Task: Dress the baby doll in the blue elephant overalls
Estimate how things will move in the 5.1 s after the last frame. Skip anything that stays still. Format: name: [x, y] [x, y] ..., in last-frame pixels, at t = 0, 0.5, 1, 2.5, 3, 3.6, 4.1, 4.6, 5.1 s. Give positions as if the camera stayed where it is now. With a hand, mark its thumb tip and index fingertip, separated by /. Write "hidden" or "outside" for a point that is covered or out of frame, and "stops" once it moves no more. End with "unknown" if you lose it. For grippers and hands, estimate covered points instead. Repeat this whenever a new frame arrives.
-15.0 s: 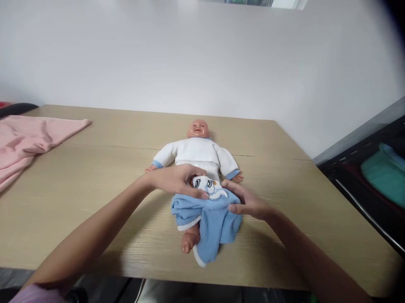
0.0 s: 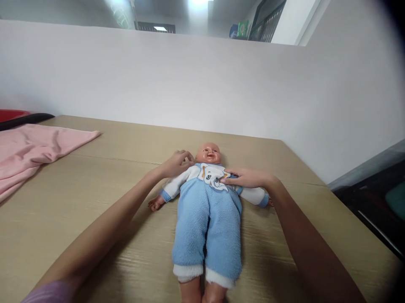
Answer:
left hand: [197, 163]/[194, 164] [181, 194]/[185, 186] [185, 168]/[190, 169] [237, 179]/[236, 177] [238, 174]/[235, 173] [234, 171]/[234, 168] [227, 168]/[227, 166] [221, 168]/[224, 165] [224, 166]/[224, 166]
right hand: [221, 183]/[220, 181] [221, 183]/[217, 179] [228, 178]/[228, 177] [237, 189]/[232, 177] [244, 176]/[237, 180] unknown

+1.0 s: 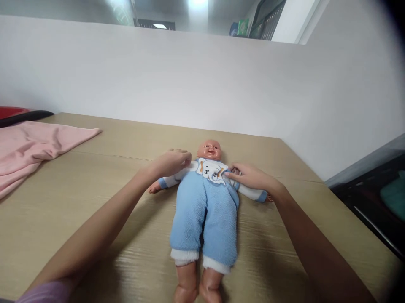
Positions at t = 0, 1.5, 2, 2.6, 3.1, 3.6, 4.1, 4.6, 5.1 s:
left hand: [184, 165]/[188, 166] [234, 175]/[233, 173] [235, 170]/[233, 169] [231, 167]/[231, 164] [224, 164]/[225, 162] [219, 165]/[222, 161] [222, 163]/[222, 163] [225, 165]/[225, 162] [237, 174]/[235, 172]
right hand: [225, 174]/[226, 174] [234, 184]/[230, 173] [242, 172]/[234, 176] unknown

